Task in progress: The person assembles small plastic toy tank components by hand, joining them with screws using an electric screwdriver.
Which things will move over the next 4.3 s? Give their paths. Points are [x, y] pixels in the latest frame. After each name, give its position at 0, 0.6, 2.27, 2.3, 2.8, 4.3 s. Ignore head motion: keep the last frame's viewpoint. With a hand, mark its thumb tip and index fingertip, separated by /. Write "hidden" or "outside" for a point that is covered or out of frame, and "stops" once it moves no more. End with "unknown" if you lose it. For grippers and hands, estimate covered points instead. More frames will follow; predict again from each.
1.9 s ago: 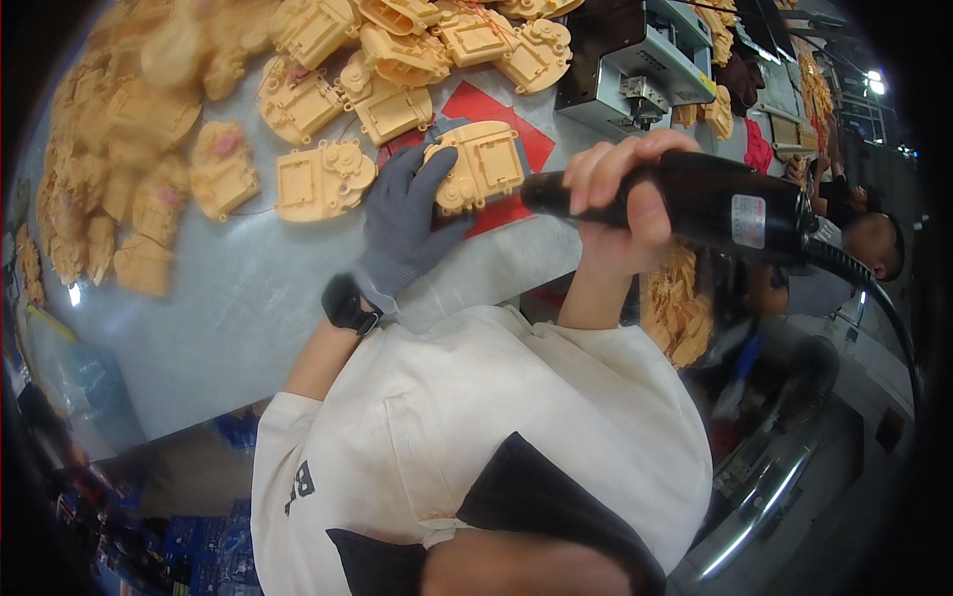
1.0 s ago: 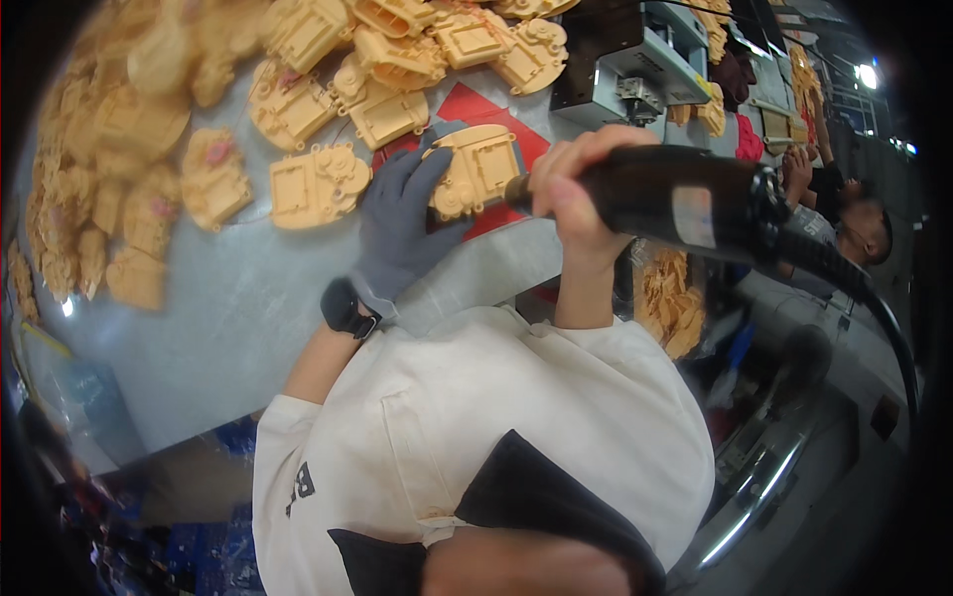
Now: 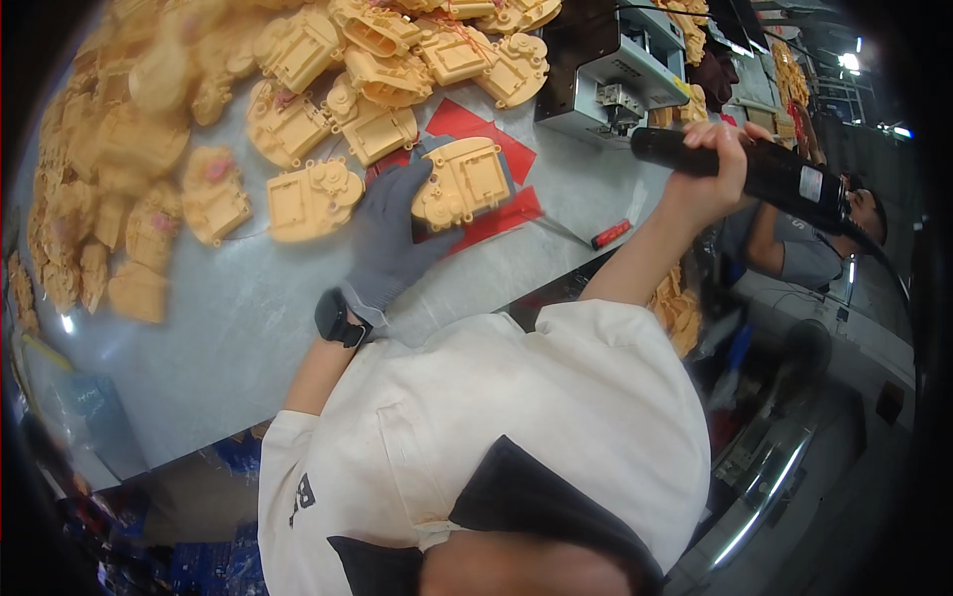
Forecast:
black electric screwdriver: [742, 168] [718, 112] [700, 239] [726, 236] [714, 130] [580, 96]
right hand: [724, 132]/[748, 117] [694, 81]/[714, 84] [672, 224]/[701, 187] [723, 216]/[744, 185] [689, 107]/[704, 96] [465, 116]/[493, 67]

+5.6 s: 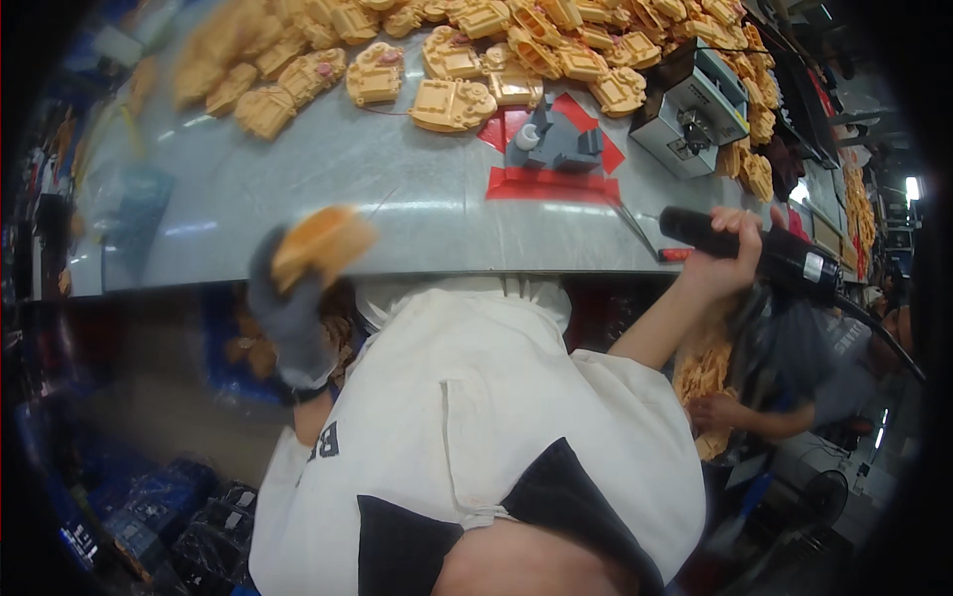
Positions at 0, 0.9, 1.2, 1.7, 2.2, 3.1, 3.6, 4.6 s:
black electric screwdriver: [749, 249] [744, 249] [723, 265] [710, 227] [719, 227] [722, 260] [726, 261] [775, 149]
tan plastic toy tank housing: [451, 104] [458, 111] [462, 124] [401, 172] [409, 140] [565, 142] [554, 146] [577, 140]
left hand: [308, 266]/[279, 231] [464, 140]/[470, 95] [474, 141]/[481, 101] [420, 199]/[381, 133] [420, 190]/[419, 131] [543, 173]/[574, 129] [530, 171]/[566, 132] [570, 185]/[592, 130]
right hand: [747, 222]/[761, 203] [749, 228]/[762, 221] [731, 243]/[742, 239] [720, 209]/[729, 202] [723, 204]/[732, 194] [717, 235]/[731, 233] [721, 237]/[734, 234] [757, 118]/[773, 122]

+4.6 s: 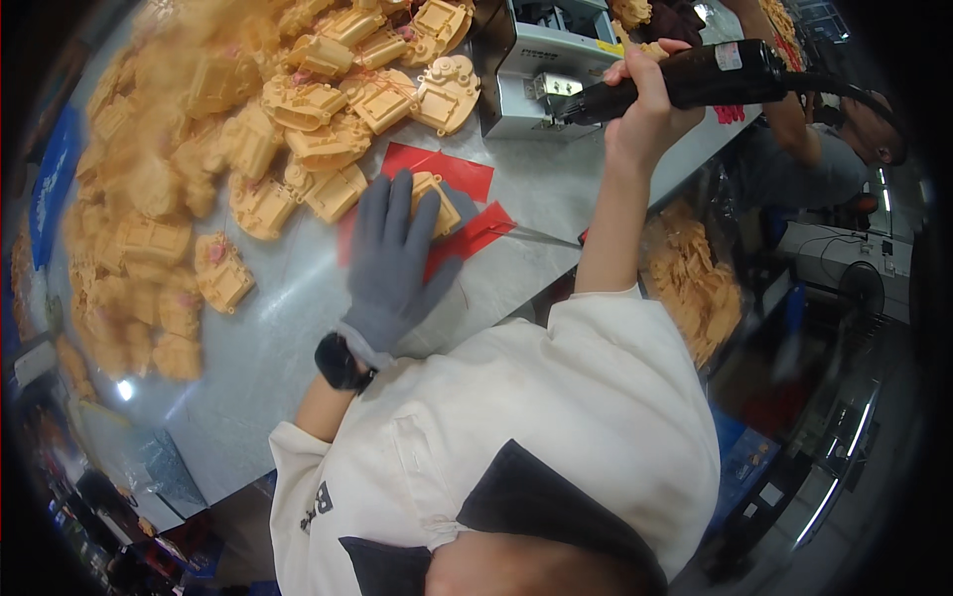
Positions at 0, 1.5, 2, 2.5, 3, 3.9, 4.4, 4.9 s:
black electric screwdriver: [673, 85] [528, 185] [550, 204] [657, 63] [484, 273] [514, 253] [638, 60] [464, 136]
left hand: [448, 255]/[432, 193] [419, 268]/[382, 209] [418, 263]/[379, 210] [421, 266]/[385, 212] [422, 261]/[384, 207] [413, 262]/[377, 210] [416, 260]/[376, 206] [420, 259]/[376, 198]
right hand: [631, 53]/[657, 43] [454, 196]/[482, 146] [479, 206]/[500, 159] [618, 40]/[642, 32] [422, 286]/[431, 205] [429, 275]/[450, 219] [599, 42]/[622, 27] [383, 168]/[396, 99]

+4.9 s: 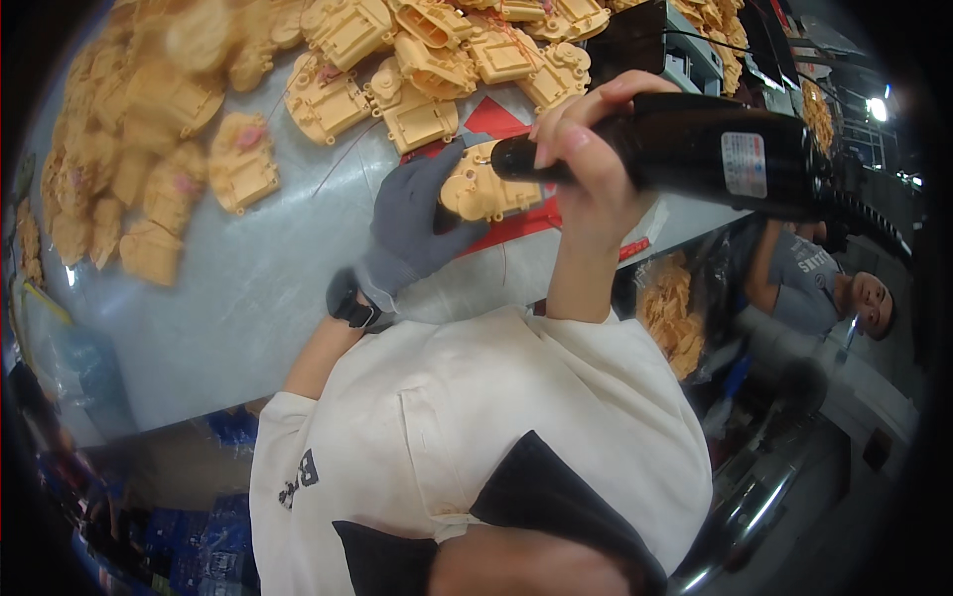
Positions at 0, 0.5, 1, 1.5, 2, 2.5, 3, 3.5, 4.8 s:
black electric screwdriver: [663, 149] [630, 115] [607, 110] [608, 95] [694, 251] [711, 277] [710, 215] [714, 266] [707, 229]
tan plastic toy tank housing: [490, 182] [489, 184] [488, 184] [494, 181] [488, 173] [508, 227] [248, 428] hidden hidden
tan plastic toy tank housing with pink gear: [243, 161] [243, 161] [243, 161] [243, 161] [243, 161] [243, 161] [243, 161] [239, 159] [503, 186]
left hand: [475, 222]/[458, 145] [475, 227]/[463, 145] [476, 226]/[463, 142] [494, 188]/[454, 124] [479, 212]/[432, 137] [492, 250]/[484, 186] [242, 446]/[228, 438] [285, 170]/[203, 169] [492, 224]/[500, 147]
right hand: [563, 129]/[610, 77] [531, 106]/[580, 59] [503, 117]/[541, 75] [516, 103]/[544, 69] [697, 238]/[719, 211] [728, 280]/[755, 244] [729, 201]/[737, 176] [729, 251]/[737, 236] [697, 209]/[716, 188]

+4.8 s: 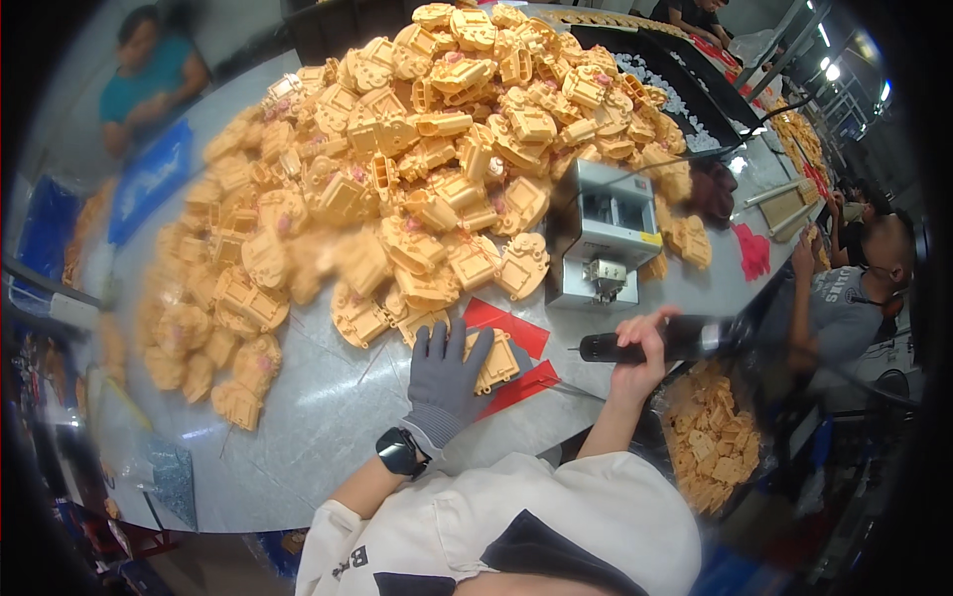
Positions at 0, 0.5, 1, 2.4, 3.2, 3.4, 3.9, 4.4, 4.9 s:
black electric screwdriver: [663, 341] [709, 295] [648, 313] [668, 264] [574, 343] [574, 354] [713, 297] [597, 366] [528, 373]
left hand: [492, 390]/[484, 331] [502, 383]/[485, 332] [484, 387]/[461, 348] stops
right hand: [647, 329]/[663, 302] [688, 268]/[710, 254] [611, 309]/[631, 265] [636, 254]/[650, 238] [516, 353]/[543, 311] [509, 364]/[543, 333] [692, 274]/[719, 250] [559, 371]/[581, 318] [472, 384]/[494, 341]

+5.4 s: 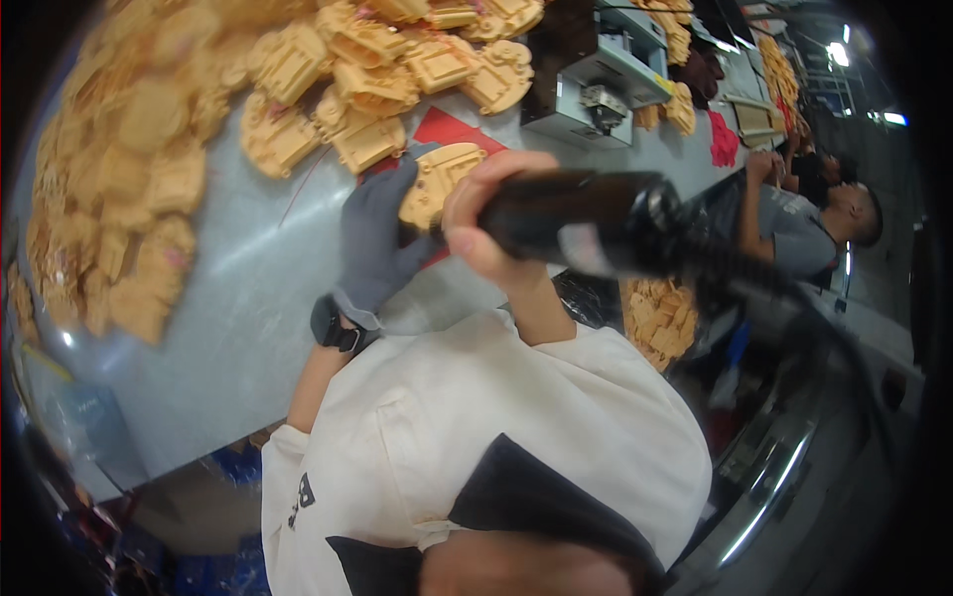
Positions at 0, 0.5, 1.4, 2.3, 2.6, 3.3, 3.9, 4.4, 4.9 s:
black electric screwdriver: [558, 219] [694, 131] [683, 173] [659, 198] [668, 241] [645, 228] [635, 173] [563, 99] [536, 97]
left hand: [445, 234]/[426, 169] [443, 228]/[417, 168] [447, 229]/[414, 160] [442, 235]/[400, 167] [455, 246]/[435, 200] [454, 244]/[448, 232] [447, 224]/[391, 160] [447, 227]/[416, 163] [450, 229]/[413, 161]
right hand: [444, 228]/[474, 173] [664, 106]/[685, 95] [651, 144]/[682, 127] [628, 178]/[654, 162] [667, 252]/[727, 164] [639, 231]/[677, 136] [588, 165]/[620, 79] [475, 109]/[501, 43] [442, 119]/[474, 67]

